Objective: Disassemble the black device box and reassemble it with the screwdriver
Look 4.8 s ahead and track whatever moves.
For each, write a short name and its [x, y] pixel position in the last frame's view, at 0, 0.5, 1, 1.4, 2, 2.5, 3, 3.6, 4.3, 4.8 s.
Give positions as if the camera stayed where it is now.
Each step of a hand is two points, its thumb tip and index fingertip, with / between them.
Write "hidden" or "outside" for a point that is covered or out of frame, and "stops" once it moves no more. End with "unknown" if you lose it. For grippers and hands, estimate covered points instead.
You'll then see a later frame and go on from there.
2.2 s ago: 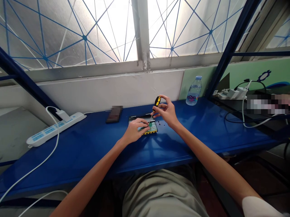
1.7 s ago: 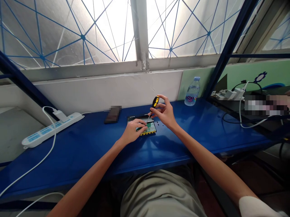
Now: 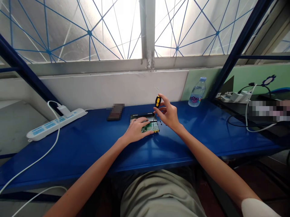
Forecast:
black and yellow screwdriver: [157, 105] [156, 106] [155, 107] [154, 105] stops
left hand: [153, 132]/[151, 124] [153, 132]/[151, 124] [153, 131]/[151, 125] [155, 115]/[152, 117] [154, 117]/[155, 117] [152, 117]/[154, 119] [151, 118]/[156, 117] [153, 117]/[155, 116] [152, 118]/[156, 116] [155, 117]/[156, 117]
right hand: [155, 108]/[157, 94] [154, 109]/[156, 96] [153, 107]/[153, 98] [149, 105]/[151, 98] [149, 105]/[149, 97] [150, 108]/[152, 95] stops

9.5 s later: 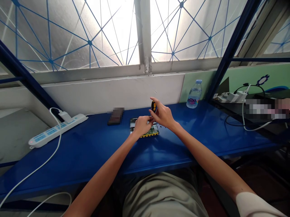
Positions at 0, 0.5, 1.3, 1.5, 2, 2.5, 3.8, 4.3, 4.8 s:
black and yellow screwdriver: [154, 108] [153, 108] [157, 104] [166, 102] [165, 106] [166, 105] [164, 103] [166, 100] [166, 100]
small black screw: hidden hidden [166, 128] [166, 128] [166, 128] [162, 125] [157, 122] [156, 119] [155, 118]
right hand: [152, 110]/[151, 98] [151, 110]/[151, 99] [156, 106]/[157, 95] [165, 101]/[167, 92] [164, 106]/[163, 99] [165, 104]/[166, 98] [163, 101]/[164, 94] [164, 100]/[167, 91] [164, 99]/[168, 90]

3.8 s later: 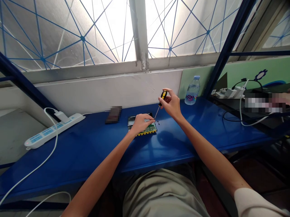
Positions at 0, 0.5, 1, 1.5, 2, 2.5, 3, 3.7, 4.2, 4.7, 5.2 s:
black and yellow screwdriver: [161, 100] [163, 98] [163, 97] [158, 97] [134, 104] [131, 108] stops
small black screw: [155, 119] [153, 117] [152, 116] [150, 112] hidden hidden hidden hidden hidden hidden hidden
left hand: [155, 121]/[155, 122] [155, 119]/[155, 121] [154, 118]/[154, 119] [151, 115]/[151, 113] [140, 121]/[139, 122] [137, 123]/[136, 124] [138, 123]/[136, 125] [134, 123]/[135, 124] [135, 123]/[136, 123] [136, 122]/[137, 123] [137, 121]/[136, 124]
right hand: [160, 99]/[161, 91] [161, 97]/[164, 88] [161, 97]/[165, 87] [154, 98]/[160, 87] [131, 106]/[132, 94] [129, 111]/[128, 100] [129, 112]/[127, 101] [129, 113]/[130, 102] [130, 112]/[131, 102] stops

